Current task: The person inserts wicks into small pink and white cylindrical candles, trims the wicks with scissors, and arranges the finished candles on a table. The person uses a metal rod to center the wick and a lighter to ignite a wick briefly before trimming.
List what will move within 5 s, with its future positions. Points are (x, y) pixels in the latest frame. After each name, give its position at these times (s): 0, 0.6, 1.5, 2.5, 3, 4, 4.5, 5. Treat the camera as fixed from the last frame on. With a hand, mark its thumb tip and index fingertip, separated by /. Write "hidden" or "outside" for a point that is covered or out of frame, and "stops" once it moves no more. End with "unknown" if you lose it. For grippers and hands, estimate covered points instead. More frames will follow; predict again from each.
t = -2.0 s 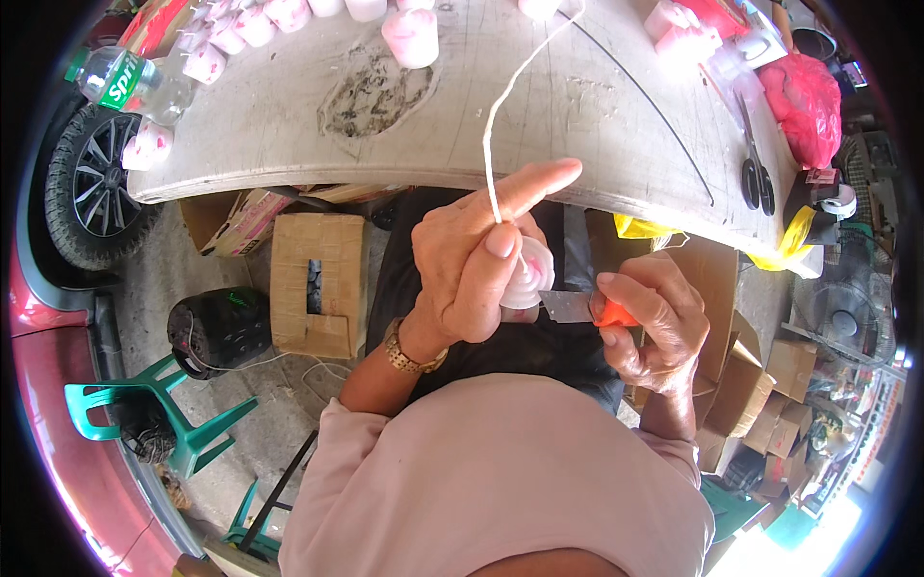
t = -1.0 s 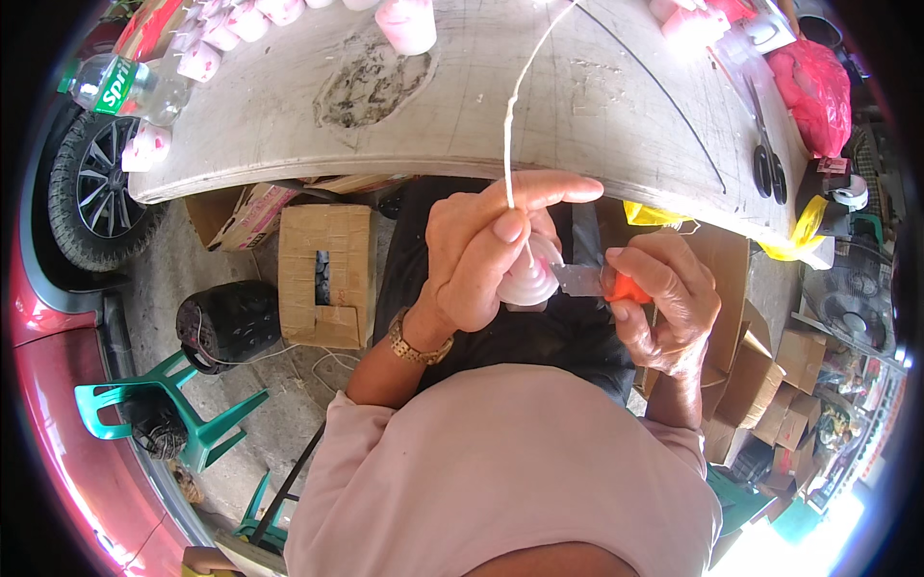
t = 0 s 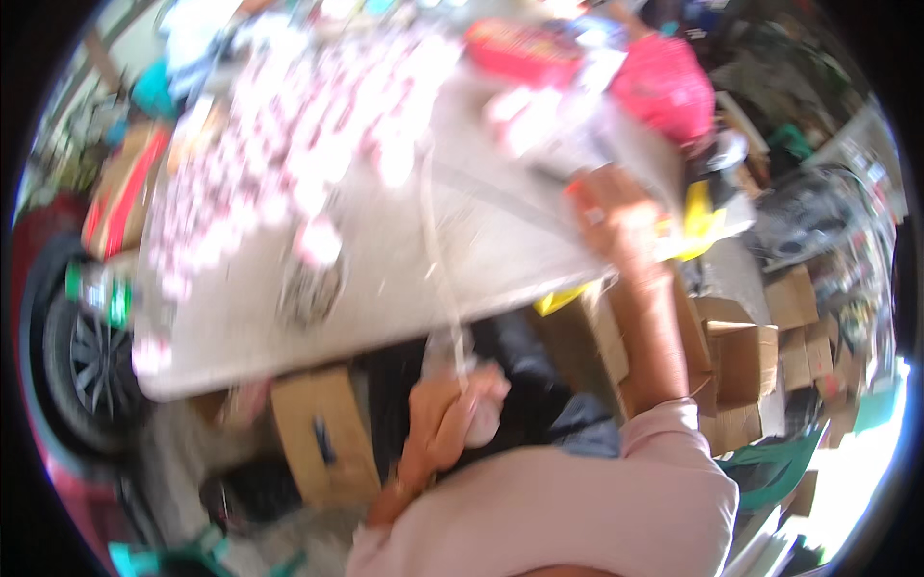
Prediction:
orange-handled knife: (569, 186) (597, 191) stops
long white wick string: (435, 260) (567, 360) hidden hidden (391, 365) (447, 335) (441, 310) (440, 308)
left hand: (464, 394)/(491, 389) (525, 427)/(527, 426) (745, 404)/(681, 398) (444, 427)/(439, 416) (398, 397)/(385, 359) (428, 360)/(418, 329) (463, 355)/(458, 327) (435, 343)/(440, 346)
right hand: (580, 201)/(578, 184) (617, 261)/(590, 241) (813, 252)/(808, 232) (387, 427)/(376, 420) (430, 382)/(432, 378) (461, 342)/(461, 339) (466, 342)/(461, 335) (625, 207)/(624, 201)

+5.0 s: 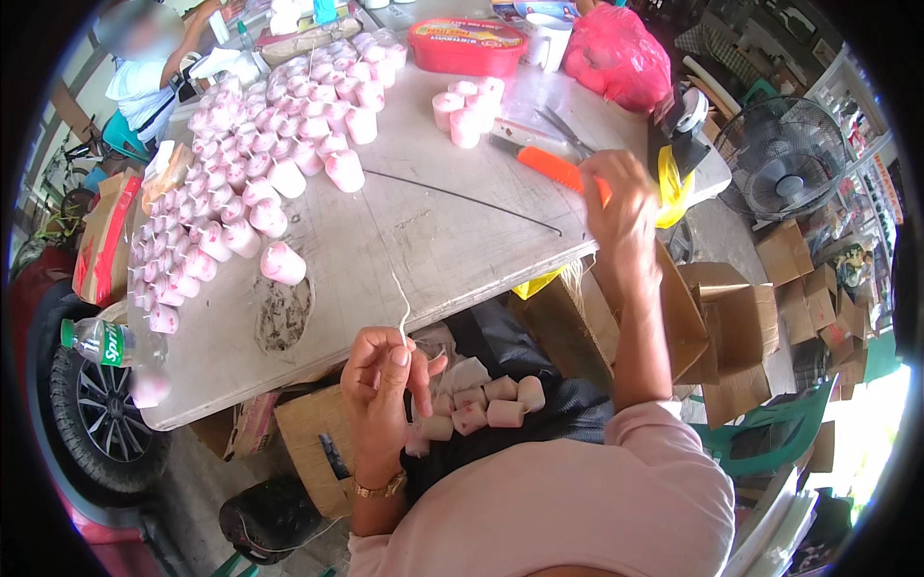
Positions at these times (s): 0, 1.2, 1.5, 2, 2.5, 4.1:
black-handled scissors: (572, 137) (592, 148) (594, 133) (505, 330) (458, 324) (476, 169)
long white wick string: (404, 312) (424, 325) (414, 318) (370, 287) (400, 297) (393, 349)
left hand: (403, 347)/(410, 349) (408, 344)/(418, 346) (392, 339)/(405, 338) (367, 310)/(377, 306) (398, 317)/(396, 312) (370, 347)/(376, 346)
right hand: (587, 182)/(585, 177) (607, 158)/(604, 150) (616, 157)/(609, 135) (554, 356)/(526, 296) (502, 371)/(489, 305) (433, 317)/(420, 294)

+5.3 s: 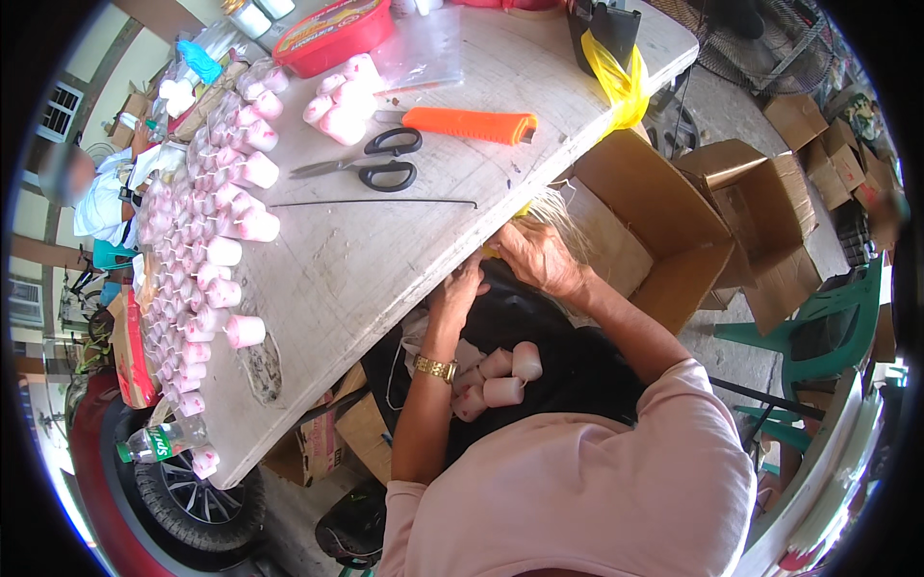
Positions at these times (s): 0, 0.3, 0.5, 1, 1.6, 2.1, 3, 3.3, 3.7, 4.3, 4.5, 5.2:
long white wick string: hidden hidden hidden (514, 295) (418, 311) (437, 325) (312, 369) (355, 378) (389, 389) (388, 387) (390, 384) (342, 381)
small pink and white candle: hidden hidden hidden hidden (312, 140) (343, 114) (284, 375) (288, 377) (306, 365) (319, 357) (324, 356) (374, 338)
yellow plastic bag: (505, 238) (487, 254) (499, 242) (490, 249) stops
left hand: (476, 240)/(475, 247) (481, 258)/(487, 259) (483, 260)/(491, 260) (515, 301)/(508, 299) (407, 312)/(407, 303) (359, 113)/(329, 109) (268, 385)/(288, 341) (275, 393)/(279, 344) (290, 389)/(281, 345) (312, 383)/(283, 351) (313, 384)/(283, 354) (366, 371)/(298, 351)
right hand: (492, 252)/(492, 236) (498, 229)/(491, 216) (532, 197)/(527, 186) (555, 234)/(543, 224) (429, 316)/(416, 297) (452, 311)/(450, 308) (336, 364)/(312, 373) (340, 360)/(314, 369) (351, 353)/(325, 349) (355, 353)/(339, 347) (358, 357)/(344, 347) (339, 367)/(313, 367)

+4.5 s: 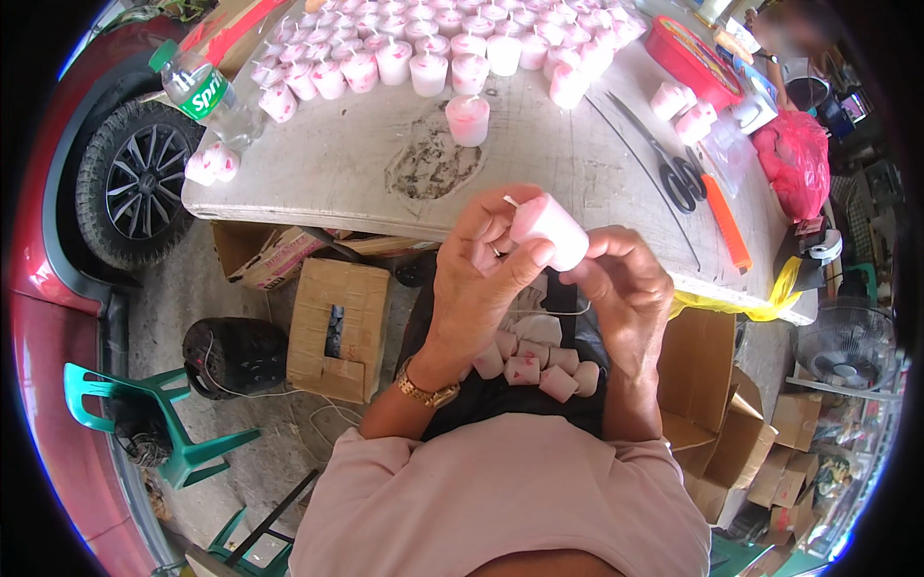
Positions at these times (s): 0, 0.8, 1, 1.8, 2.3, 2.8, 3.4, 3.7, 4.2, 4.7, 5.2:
long white wick string: (577, 310) (590, 275) (594, 261) (691, 293) (577, 341) (569, 294) (554, 225) (565, 237) (573, 238) (494, 213) (500, 232)
small pink and white candle: (549, 231) (568, 261) (571, 269) (537, 277) (537, 277) (537, 277) (537, 277) (537, 277) (537, 277) hidden hidden
small pink and white candle: hidden hidden hidden (683, 105) (674, 100) (673, 114) (517, 199) (529, 197) (537, 213) (552, 229) (561, 246)
left hand: (547, 244)/(530, 188) (552, 278)/(572, 210) (550, 285)/(573, 225) (523, 312)/(552, 273) (664, 113)/(668, 80) (656, 108)/(652, 84) (478, 185)/(512, 168) (508, 196)/(515, 164) (530, 229)/(511, 175) (549, 261)/(530, 182) (496, 233)/(530, 209)
right hand: (570, 264)/(580, 248) (569, 256)/(570, 235) (639, 256)/(639, 241) (805, 316)/(798, 293) (594, 336)/(593, 322) (652, 285)/(661, 285) (569, 244)/(582, 238) (571, 244)/(582, 239) (570, 249)/(573, 230) (572, 263)/(594, 249) (526, 275)/(560, 216)

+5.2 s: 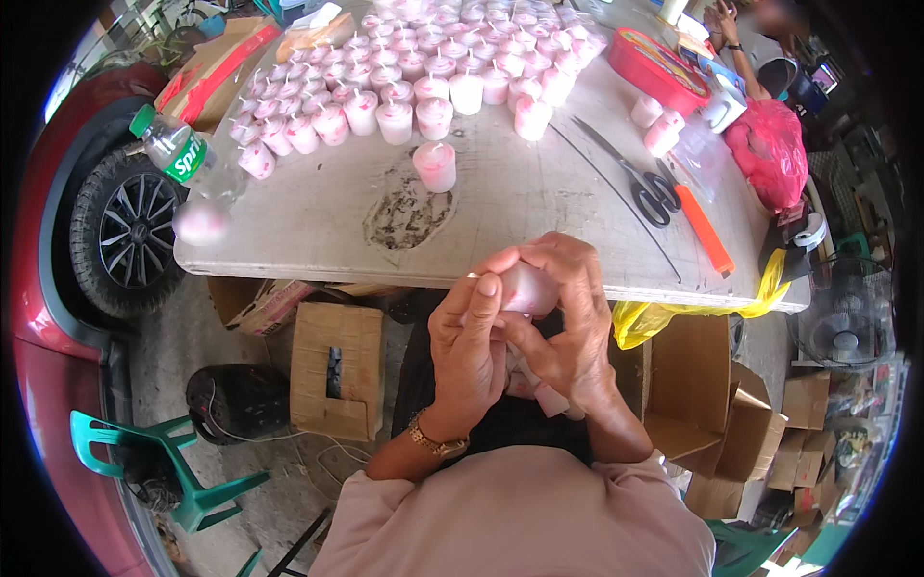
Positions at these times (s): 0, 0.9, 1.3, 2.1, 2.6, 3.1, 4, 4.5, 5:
long white wick string: (474, 276) (559, 291) (435, 438) (511, 296) (480, 292) (475, 299) (477, 307) (472, 315) (483, 313)
small pink and white candle: (660, 138) (660, 138) (659, 139) (449, 255) (438, 259) (416, 272) (431, 285) (437, 290) (448, 295)
left hand: (470, 278)/(502, 249) (620, 232)/(636, 233) (654, 152)/(666, 122) (410, 245)/(439, 220) (392, 262)/(425, 234) (385, 280)/(397, 240) (403, 301)/(411, 253) (391, 301)/(421, 253) (419, 314)/(426, 259)
right hand: (504, 312)/(530, 254) (561, 339)/(544, 320) (481, 436)/(474, 428) (541, 324)/(549, 317) (510, 317)/(514, 315) (506, 323)/(508, 316) (488, 309)/(490, 310) (482, 317)/(486, 311) (488, 315)/(493, 310)

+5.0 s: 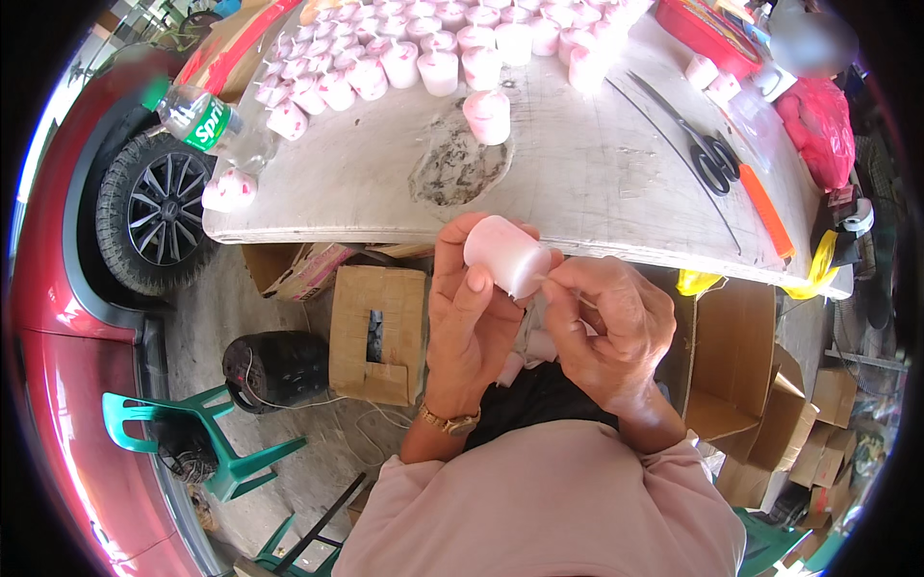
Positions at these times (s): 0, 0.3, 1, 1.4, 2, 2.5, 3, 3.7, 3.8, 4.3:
small pink and white candle: (507, 257) (492, 249) (493, 242) (496, 250) (501, 251) (494, 252) (505, 259) (507, 264) (508, 264) (519, 265)
left hand: (476, 277)/(481, 216) (477, 271)/(470, 209) (485, 264)/(466, 215) (485, 271)/(466, 218) (493, 271)/(469, 221) (491, 272)/(467, 222) (502, 280)/(478, 227) (506, 285)/(482, 226) (506, 286)/(482, 226) (518, 288)/(491, 226)
right hand: (551, 279)/(559, 275) (536, 279)/(547, 264) (538, 270)/(542, 257) (537, 270)/(552, 260) (538, 269)/(540, 251) (545, 279)/(553, 264) (553, 278)/(560, 262) (549, 286)/(557, 270) (546, 286)/(556, 271) (559, 275)/(568, 274)

